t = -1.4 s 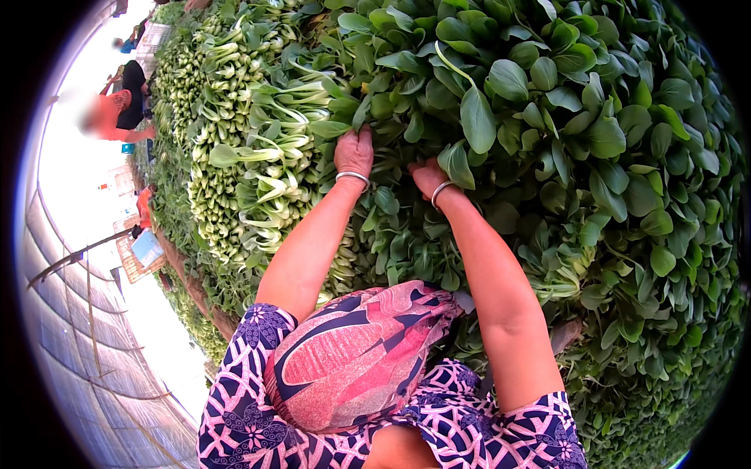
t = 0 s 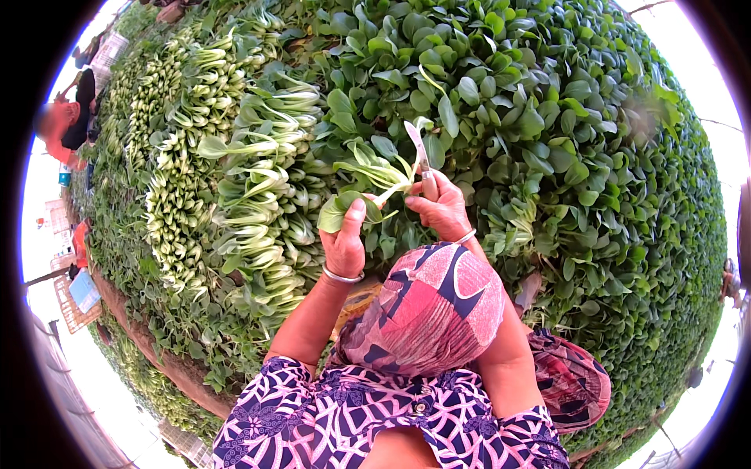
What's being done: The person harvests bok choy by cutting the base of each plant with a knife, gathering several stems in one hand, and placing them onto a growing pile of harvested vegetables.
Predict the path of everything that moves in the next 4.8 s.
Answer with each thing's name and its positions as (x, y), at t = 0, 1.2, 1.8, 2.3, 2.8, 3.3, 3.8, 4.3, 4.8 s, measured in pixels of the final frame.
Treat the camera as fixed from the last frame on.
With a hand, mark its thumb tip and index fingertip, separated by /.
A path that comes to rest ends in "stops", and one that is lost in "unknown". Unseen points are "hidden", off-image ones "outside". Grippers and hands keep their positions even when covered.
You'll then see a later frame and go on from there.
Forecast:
small curved knife: (420, 155) (438, 159) (432, 197) (438, 200) (435, 194) (450, 178) (423, 187) (404, 182) (390, 187)
bunch of bok choy: (366, 188) (416, 192) (400, 184) (405, 185) (413, 188) (389, 186) (365, 130) (352, 171) (343, 175)
left hand: (357, 203)/(369, 198) (434, 226)/(434, 195) (418, 192)/(416, 187) (423, 194)/(423, 188) (428, 197)/(424, 194) (405, 191)/(403, 181) (399, 141)/(380, 128) (358, 180)/(354, 166) (355, 186)/(345, 174)
right hand: (408, 198)/(416, 171) (434, 207)/(436, 196) (442, 215)/(448, 209) (447, 220)/(454, 216) (444, 216)/(452, 214) (450, 205)/(459, 209) (425, 214)/(436, 216) (403, 200)/(414, 208) (386, 188)/(395, 199)

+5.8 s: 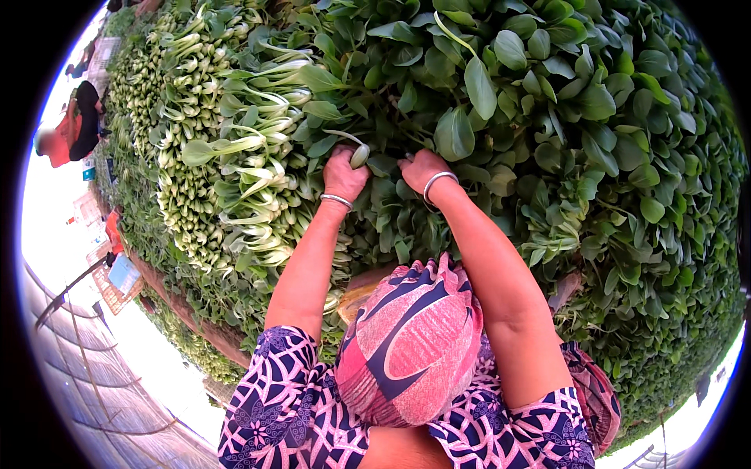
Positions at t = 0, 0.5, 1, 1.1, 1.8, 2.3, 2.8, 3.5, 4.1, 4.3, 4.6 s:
small curved knife: (408, 155) (409, 160) (407, 165) (417, 163) (459, 134) (445, 144) (441, 143) (439, 186) (461, 167) (415, 164) (432, 184)
bunch of bok choy: (359, 156) (361, 161) (357, 167) (350, 172) (379, 217) (421, 185) (408, 211) (364, 185) (352, 184) (351, 183) (373, 188)
left hand: (364, 164)/(358, 154) (366, 170)/(359, 159) (368, 174)/(358, 163) (368, 178)/(355, 167) (408, 228)/(397, 190) (437, 207)/(442, 169) (396, 218)/(405, 205) (381, 197)/(376, 176) (370, 193)/(361, 173) (372, 192)/(364, 174) (393, 200)/(386, 180)
right hand: (400, 161)/(411, 166) (401, 167)/(412, 171) (405, 172)/(416, 173) (413, 174)/(425, 173) (441, 183)/(447, 180) (430, 191)/(433, 179) (434, 182)/(442, 172) (442, 200)/(449, 194) (445, 181)/(451, 186) (415, 196)/(430, 198) (422, 195)/(440, 197)

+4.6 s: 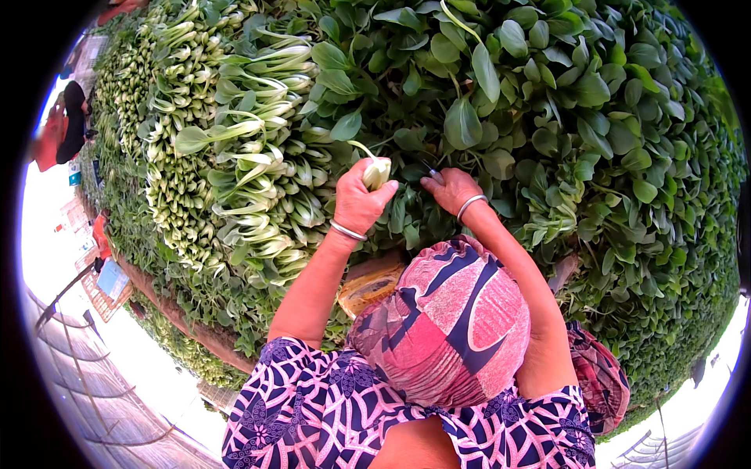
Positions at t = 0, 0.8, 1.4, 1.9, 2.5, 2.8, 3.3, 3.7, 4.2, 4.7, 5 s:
small curved knife: (431, 171) (425, 172) (431, 174) (436, 176) (427, 155) (486, 140) (525, 152) (664, 204) (652, 249) (616, 214) (607, 180)
bunch of bok choy: (375, 174) (383, 192) (382, 194) (384, 204) (407, 241) (388, 207) (482, 213) (499, 179) (594, 206) (575, 199) (557, 181)
left hand: (396, 185)/(388, 166) (389, 204)/(383, 177) (387, 205)/(381, 178) (398, 218)/(392, 190) (420, 250)/(419, 220) (416, 210)/(414, 179) (502, 228)/(514, 179) (503, 191)/(511, 161) (574, 224)/(599, 172) (564, 186)/(573, 171) (542, 196)/(552, 166)
right hand: (422, 181)/(439, 184) (424, 182)/(436, 183) (425, 181)/(428, 178) (436, 192)/(450, 191) (420, 189)/(429, 187) (461, 184)/(467, 176) (498, 208)/(503, 188) (624, 219)/(625, 212) (624, 249)/(624, 246) (592, 221)/(592, 219) (581, 187)/(579, 186)

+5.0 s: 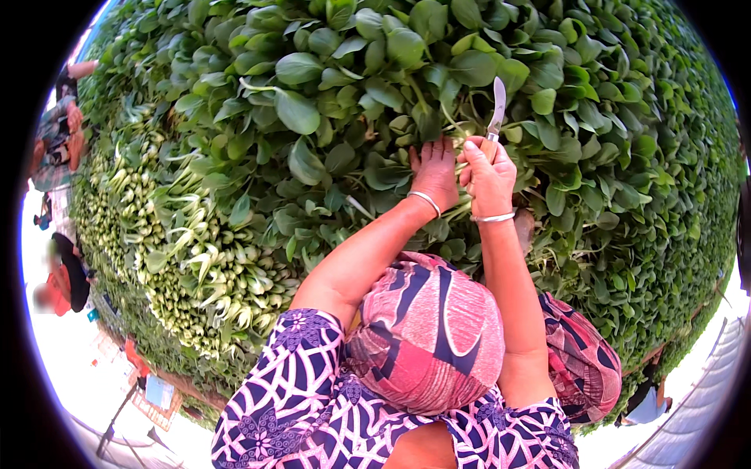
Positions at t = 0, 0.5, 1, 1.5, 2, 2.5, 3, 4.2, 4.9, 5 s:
small curved knife: (495, 120) (482, 127) (369, 187) (396, 223) (395, 233) (401, 234) (396, 231) (369, 231) (354, 190) (354, 187)
bunch of bok choy: (455, 150) (435, 152) stops
thin bok choy sprig: hidden hidden hidden hidden hidden (357, 230) (357, 230) (342, 226) (335, 224) (335, 220)
left hand: (454, 172)/(448, 138) (344, 192)/(344, 190) (342, 248)/(334, 236) (341, 246)/(340, 232) (355, 248)/(348, 239) (351, 245)/(347, 236) (347, 239)/(346, 231) (338, 242)/(339, 239) (336, 237)/(344, 224) (334, 235)/(341, 223)
right hand: (467, 145)/(469, 144) (463, 148)/(466, 146) (386, 215)/(392, 199) (396, 238)/(413, 231) (398, 248)/(416, 241) (399, 249)/(417, 245) (387, 246)/(402, 239) (372, 248)/(384, 243) (356, 233)/(359, 229) (358, 234)/(361, 230)

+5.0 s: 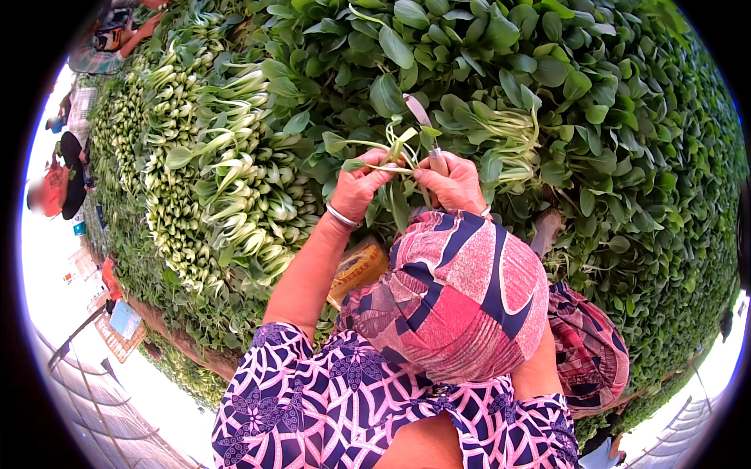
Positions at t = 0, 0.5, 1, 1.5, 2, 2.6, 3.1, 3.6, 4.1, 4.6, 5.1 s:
small curved knife: (427, 129) (443, 127) (428, 146) (411, 183) (409, 186) hidden hidden hidden (421, 187) (423, 116) (509, 100)
thin bok choy sprig: (397, 156) (413, 155) (420, 187) hidden hidden hidden hidden hidden hidden hidden hidden
small bok choy plant: hidden hidden hidden hidden hidden hidden hidden hidden (356, 197) (392, 162) (442, 134)
left hand: (393, 168)/(403, 160) (357, 155)/(346, 131) (422, 206)/(422, 205) (373, 201)/(376, 194) (372, 207)/(372, 200) (377, 213)/(378, 203) (378, 214)/(378, 206) (381, 212)/(378, 202) (351, 206)/(352, 192) (393, 196)/(392, 184) (361, 174)/(346, 155)
right hand: (418, 173)/(420, 171) (429, 165)/(432, 167) (434, 177)/(440, 180) (411, 196)/(425, 199) (404, 192)/(417, 194) (408, 199)/(422, 200) (411, 200)/(426, 201) (407, 201)/(420, 203) (418, 203)/(433, 203) (411, 158)/(412, 146) (470, 132)/(475, 127)

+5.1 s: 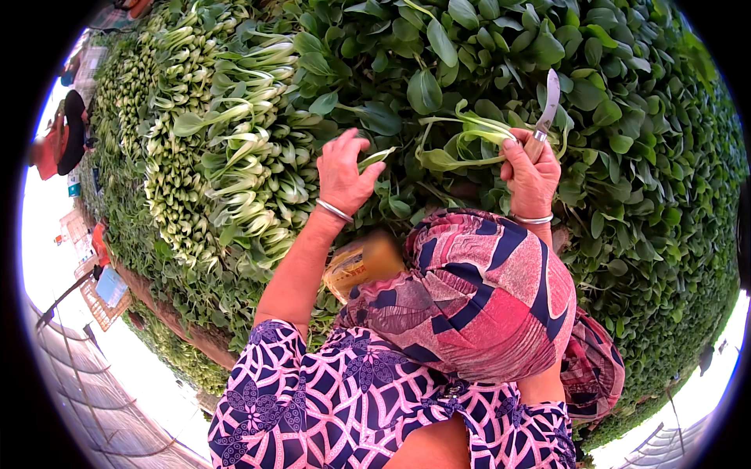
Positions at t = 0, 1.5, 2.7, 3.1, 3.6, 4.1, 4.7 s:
small curved knife: (546, 117) (412, 185) (412, 142) (460, 123) (578, 179) (590, 247) hidden
small bok choy plant: (475, 138) (383, 203) (363, 200) (344, 178) (345, 170) (356, 93) (571, 212)
thin bok choy sprig: hidden hidden (397, 190) (411, 173) (559, 241) hidden hidden
left hand: (384, 166)/(371, 145) (379, 212)/(381, 195) (373, 221)/(392, 198) (359, 188)/(367, 173) (363, 176)/(365, 163) (382, 106)/(377, 105) (566, 198)/(575, 202)
right hand: (504, 141)/(508, 136) (407, 195)/(418, 195) (410, 186)/(408, 173) (439, 160)/(442, 159) (570, 227)/(569, 219) (583, 270)/(585, 274) (555, 216)/(555, 219)

